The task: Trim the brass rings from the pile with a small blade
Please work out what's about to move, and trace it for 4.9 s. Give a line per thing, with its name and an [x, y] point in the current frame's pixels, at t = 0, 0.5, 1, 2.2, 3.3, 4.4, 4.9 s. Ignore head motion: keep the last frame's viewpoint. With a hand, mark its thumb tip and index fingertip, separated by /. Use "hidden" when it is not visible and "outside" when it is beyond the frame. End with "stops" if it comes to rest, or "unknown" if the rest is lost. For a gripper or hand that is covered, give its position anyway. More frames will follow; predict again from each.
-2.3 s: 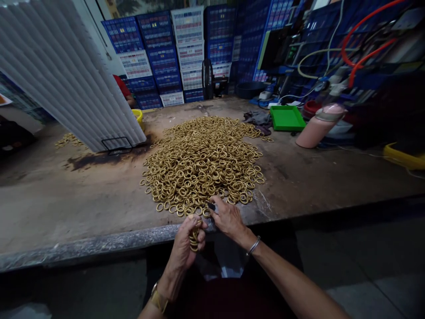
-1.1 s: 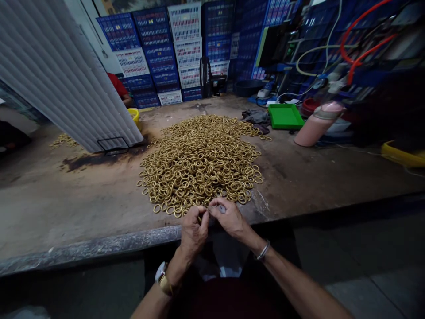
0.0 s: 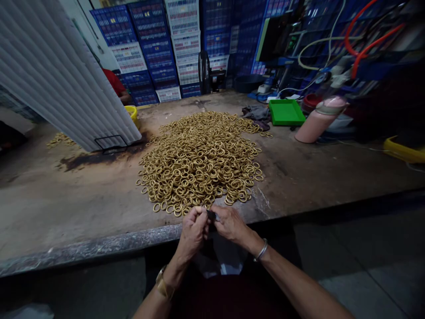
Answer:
small dark blade: [212, 216] [215, 200] [211, 200] [227, 198] [222, 201] [214, 213] [219, 207]
handful of brass rings: hidden [198, 242] [195, 235] hidden hidden [198, 223] hidden
brass ring: hidden hidden hidden [209, 202] [209, 210] [207, 216] hidden
left hand: [207, 211]/[207, 217] [202, 217]/[203, 224] [199, 217]/[200, 217] [204, 205]/[204, 201] [209, 209]/[209, 215] [210, 217]/[207, 225] [214, 250]/[211, 261]
right hand: [216, 219]/[210, 219] [213, 202]/[212, 200] [211, 202]/[210, 200] [215, 198]/[216, 202] [210, 203]/[211, 209] [217, 216]/[212, 216] [218, 210]/[218, 206]

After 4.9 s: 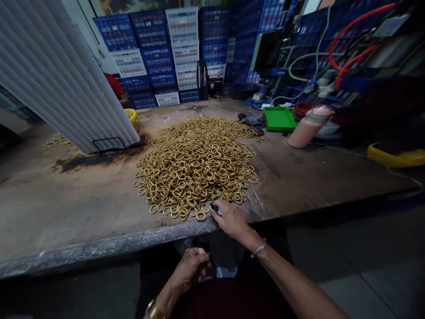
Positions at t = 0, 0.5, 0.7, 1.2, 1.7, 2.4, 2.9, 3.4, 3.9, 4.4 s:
small dark blade: [215, 208] [218, 207] [225, 210] [223, 208] [221, 210] [213, 219] [218, 199] [222, 199] [222, 202] [219, 210]
brass ring: hidden hidden [212, 214] [209, 217] [209, 217] [208, 214] [202, 216] [202, 229] hidden hidden
left hand: [209, 251]/[207, 262] [218, 254]/[219, 258] [210, 235]/[208, 224] [209, 216]/[209, 219] [210, 216]/[211, 221] [209, 217]/[208, 223] [208, 219]/[209, 222] [205, 214]/[206, 220] [209, 217]/[212, 214] [209, 217]/[210, 224]
right hand: [214, 211]/[214, 208] [217, 210]/[216, 211] [214, 213]/[217, 217] [212, 210]/[214, 215] [212, 209]/[213, 215] [219, 222]/[212, 220] [221, 204]/[217, 196] [218, 202]/[217, 202] [211, 210]/[212, 213] [209, 209]/[211, 217]

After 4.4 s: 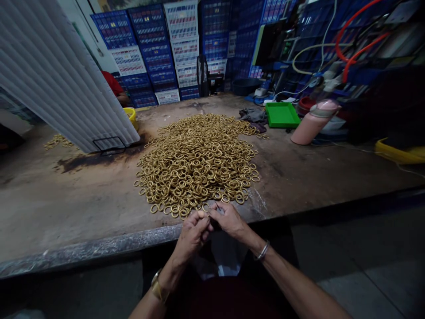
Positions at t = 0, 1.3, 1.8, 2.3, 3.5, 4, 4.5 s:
small dark blade: [220, 209] [208, 214] [206, 210] [210, 213] [208, 218] [214, 203] [208, 202]
handful of brass rings: hidden [182, 233] [186, 233] hidden hidden [193, 237] [189, 232]
left hand: [209, 217]/[210, 224] [182, 215]/[186, 215] [188, 215]/[189, 220] [200, 216]/[199, 222] [205, 213]/[204, 222] [196, 220]/[198, 226] [191, 216]/[194, 220]
right hand: [209, 209]/[212, 216] [205, 217]/[205, 212] [207, 214]/[206, 211] [207, 215]/[204, 215] [212, 222]/[207, 222] [213, 206]/[213, 204] [209, 206]/[210, 202]

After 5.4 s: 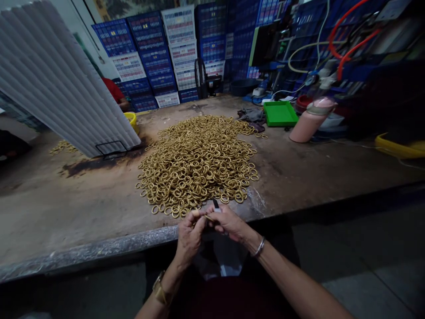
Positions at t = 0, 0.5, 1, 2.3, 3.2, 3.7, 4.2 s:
small dark blade: [216, 205] [217, 204] [217, 211] [205, 210] [212, 211] [215, 209] [209, 218]
left hand: [206, 217]/[208, 215] [209, 220]/[211, 219] [206, 218]/[208, 226] [185, 215]/[188, 217] [201, 216]/[202, 222] stops

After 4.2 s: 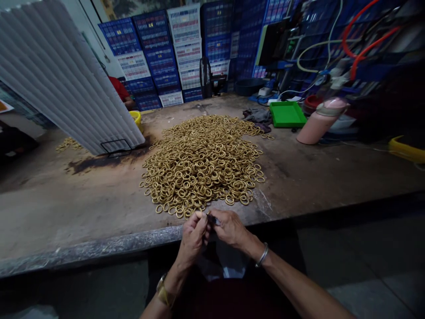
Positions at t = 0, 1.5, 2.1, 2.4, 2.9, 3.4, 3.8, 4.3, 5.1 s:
small dark blade: [214, 220] [222, 198] [222, 208] [220, 207] [223, 210] [212, 219] [213, 215] [206, 188] [216, 207]
brass ring: hidden hidden [208, 210] [208, 211] [210, 213] [206, 215] [207, 220] hidden hidden
left hand: [205, 216]/[207, 224] [201, 214]/[202, 217] [207, 213]/[209, 214] [208, 214]/[209, 220] [206, 214]/[208, 221] [205, 213]/[206, 222] [207, 220]/[206, 230] [194, 217]/[197, 218] [198, 208]/[201, 211]
right hand: [216, 224]/[212, 226] [217, 196]/[216, 197] [210, 207]/[212, 213] [208, 208]/[212, 213] [214, 209]/[214, 215] [217, 223]/[210, 222] [216, 220]/[210, 218] [205, 192]/[207, 189] [207, 205]/[207, 208]

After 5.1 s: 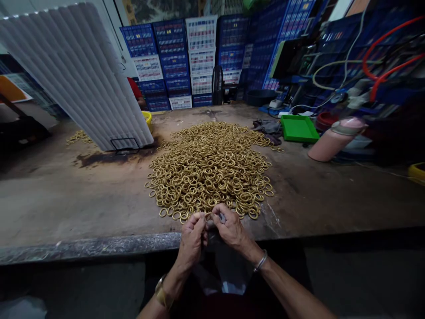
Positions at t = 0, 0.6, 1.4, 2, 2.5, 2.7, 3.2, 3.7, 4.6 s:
small dark blade: [222, 217] [223, 218] [218, 229] [216, 231] [215, 212] [215, 210] [216, 212] [219, 220] [225, 221]
handful of brass rings: hidden hidden hidden hidden [198, 248] [196, 241] [199, 243] [201, 229] hidden
brass ring: [208, 215] [211, 221] [210, 226] [211, 231] hidden hidden hidden hidden hidden
left hand: [204, 216]/[206, 220] [210, 222]/[212, 230] [212, 227]/[210, 236] [212, 234]/[210, 244] [201, 228]/[204, 229] [198, 224]/[203, 223] [201, 223]/[203, 228] [212, 222]/[214, 228] [213, 224]/[214, 233]
right hand: [214, 214]/[213, 217] [213, 216]/[215, 222] [220, 233]/[215, 234] [219, 232]/[216, 233] [220, 215]/[219, 212] [222, 216]/[219, 213] [222, 218]/[219, 213] [221, 222]/[217, 220] [214, 221]/[216, 224]

